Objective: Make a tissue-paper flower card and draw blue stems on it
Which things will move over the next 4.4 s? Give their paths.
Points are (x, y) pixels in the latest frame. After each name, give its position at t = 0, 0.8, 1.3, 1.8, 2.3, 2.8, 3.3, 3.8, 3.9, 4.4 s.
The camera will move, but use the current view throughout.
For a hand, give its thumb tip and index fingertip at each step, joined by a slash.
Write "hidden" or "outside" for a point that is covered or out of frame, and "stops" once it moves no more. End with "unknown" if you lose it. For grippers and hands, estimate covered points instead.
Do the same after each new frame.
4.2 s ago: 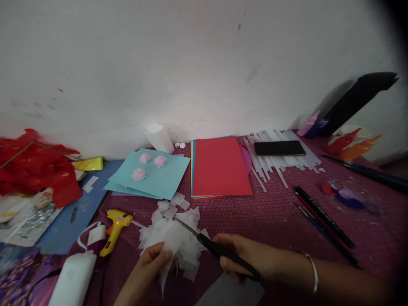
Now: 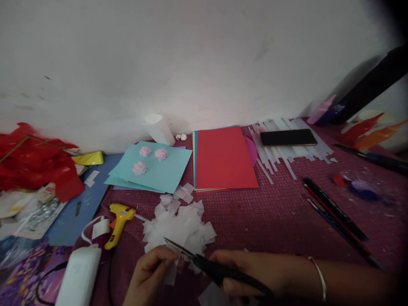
black-handled scissors: (212, 269) (222, 254) (211, 264) (206, 252) (199, 249) (274, 275) outside (311, 261) (311, 264) (314, 258)
narrow white tissue strip: (172, 262) (166, 238) (170, 241) (161, 235) (161, 232) hidden hidden hidden hidden hidden
white tissue sheet: (217, 297) (217, 297) (217, 297) (217, 297) (217, 297) (217, 297) outside (247, 291) (255, 294) outside
left hand: (171, 259)/(175, 263) (161, 242)/(155, 224) (170, 240)/(161, 219) (158, 232)/(152, 213) (170, 242)/(170, 228) (183, 251)/(185, 237) (227, 280)/(225, 278) (243, 267)/(234, 258) (250, 276)/(238, 261) outside
right hand: (226, 291)/(214, 282) (234, 270)/(226, 273) (217, 288)/(211, 276) (217, 255)/(199, 264) (220, 234)/(196, 270) (307, 283)/(259, 282) outside/(312, 300) (339, 286)/(311, 252) (341, 286)/(313, 255) outside

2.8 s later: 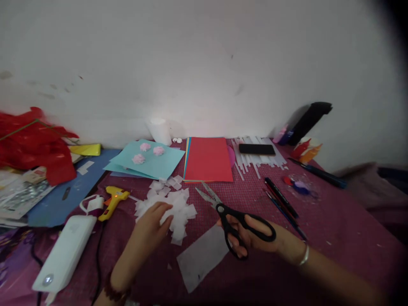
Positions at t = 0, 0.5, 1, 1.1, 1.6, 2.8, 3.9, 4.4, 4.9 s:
black-handled scissors: (231, 218) (265, 243) (262, 228) (261, 230) (263, 226) (263, 226) (260, 231) (249, 241) (214, 231)
white tissue sheet: (204, 257) (210, 256) (216, 233) (221, 230) (229, 265) outside (162, 227) (154, 220) (158, 210)
left hand: (171, 214)/(173, 208) (201, 242)/(200, 240) (213, 220)/(208, 219) (216, 222)/(211, 219) (217, 263)/(210, 259) (199, 293)/(187, 302) (165, 235)/(162, 227) (144, 223)/(141, 220) (144, 211)/(144, 206)
right hand: (246, 215)/(222, 227) (276, 266)/(255, 242) (277, 243)/(262, 222) (278, 243)/(263, 223) (242, 246)/(244, 247) (277, 285)/(272, 289) (283, 247)/(260, 225) (262, 262)/(237, 236) (233, 241)/(206, 238)

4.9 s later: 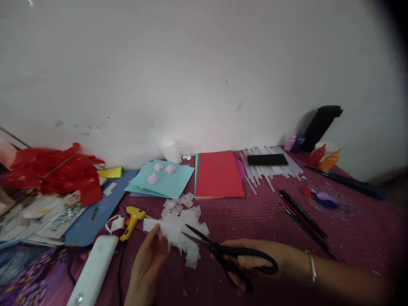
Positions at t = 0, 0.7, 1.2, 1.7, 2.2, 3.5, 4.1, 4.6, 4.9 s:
black-handled scissors: (224, 253) (220, 248) (219, 249) (219, 251) (219, 249) (217, 246) (216, 244) (215, 241) (212, 239)
white tissue sheet: (171, 230) (171, 224) (169, 225) (171, 225) (173, 225) (177, 228) (184, 228) (189, 232) (193, 242)
left hand: (159, 231)/(158, 226) (171, 227)/(169, 225) (172, 221)/(169, 222) unknown
right hand: (243, 265)/(218, 261) (237, 256)/(215, 257) (235, 256)/(215, 261) (238, 245)/(210, 265) (235, 251)/(212, 265) (234, 256)/(213, 261) (232, 249)/(210, 258) (229, 245)/(211, 258) (227, 239)/(211, 255)

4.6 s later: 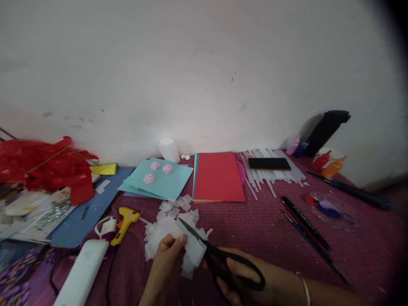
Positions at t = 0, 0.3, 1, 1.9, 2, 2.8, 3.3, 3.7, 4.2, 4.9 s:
black-handled scissors: (215, 256) (212, 253) (218, 254) (221, 249) (218, 247) (212, 229) (215, 237) (213, 234) (212, 239) (195, 228)
white tissue sheet: (186, 241) (190, 253) (182, 244) (185, 241) (183, 240) (178, 235) (182, 237) (183, 236) (180, 239) (164, 228)
left hand: (187, 236)/(188, 236) (193, 245)/(194, 249) (185, 236)/(183, 230) (188, 241)/(187, 249) (186, 240)/(186, 247) (173, 234)/(170, 242) (181, 230)/(175, 238) (183, 236)/(178, 234) (181, 235)/(180, 240) (164, 233)/(167, 234)
right hand: (231, 262)/(210, 273) (228, 253)/(209, 269) (237, 257)/(213, 271) (230, 277)/(216, 254) (225, 276)/(212, 252) (219, 240)/(212, 240) (223, 257)/(212, 243) (219, 247)/(212, 242) (219, 263)/(209, 246) (197, 235)/(195, 238)

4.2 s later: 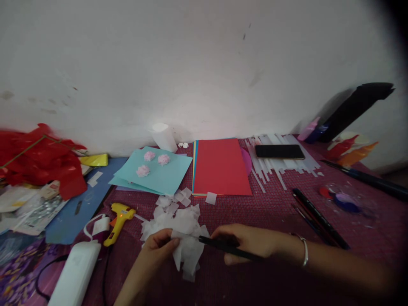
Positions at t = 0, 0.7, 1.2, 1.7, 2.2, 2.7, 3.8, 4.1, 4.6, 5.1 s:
black-handled scissors: (217, 244) (196, 233) (202, 243) (195, 241) (212, 230) (243, 238) (194, 261) (195, 252) (210, 259) (194, 257)
white tissue sheet: (179, 243) (161, 232) (163, 233) (161, 227) hidden hidden hidden hidden hidden hidden
left hand: (180, 241)/(179, 243) (160, 239)/(164, 236) (162, 237)/(162, 224) (164, 231)/(159, 215) (160, 231)/(159, 223) (201, 225)/(197, 235) (161, 244)/(160, 222) (157, 246)/(162, 234) (160, 247)/(160, 248) (166, 246)/(166, 252)
right hand: (227, 276)/(213, 250) (199, 246)/(197, 242) (211, 267)/(204, 252) (201, 257)/(198, 251) (225, 241)/(213, 242) (257, 258)/(240, 247) (197, 290)/(190, 270) (197, 271)/(193, 260) (216, 287)/(206, 263) (196, 283)/(190, 265)

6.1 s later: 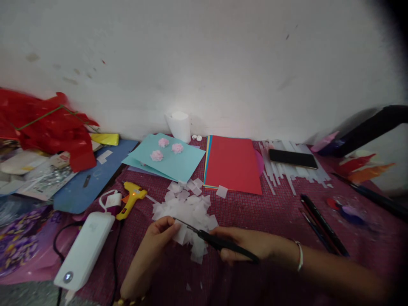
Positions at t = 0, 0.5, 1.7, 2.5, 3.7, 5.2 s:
black-handled scissors: (214, 241) (215, 232) (284, 248) (280, 262) (267, 276) (270, 251)
narrow white tissue strip: (181, 229) (175, 221) hidden hidden hidden hidden
left hand: (181, 224)/(175, 232) (175, 216)/(172, 217) (216, 195)/(216, 189) unknown
right hand: (222, 260)/(209, 250) (231, 239)/(209, 244) (297, 274)/(271, 250) (297, 283)/(276, 256) (285, 293)/(267, 267) (287, 268)/(269, 243)

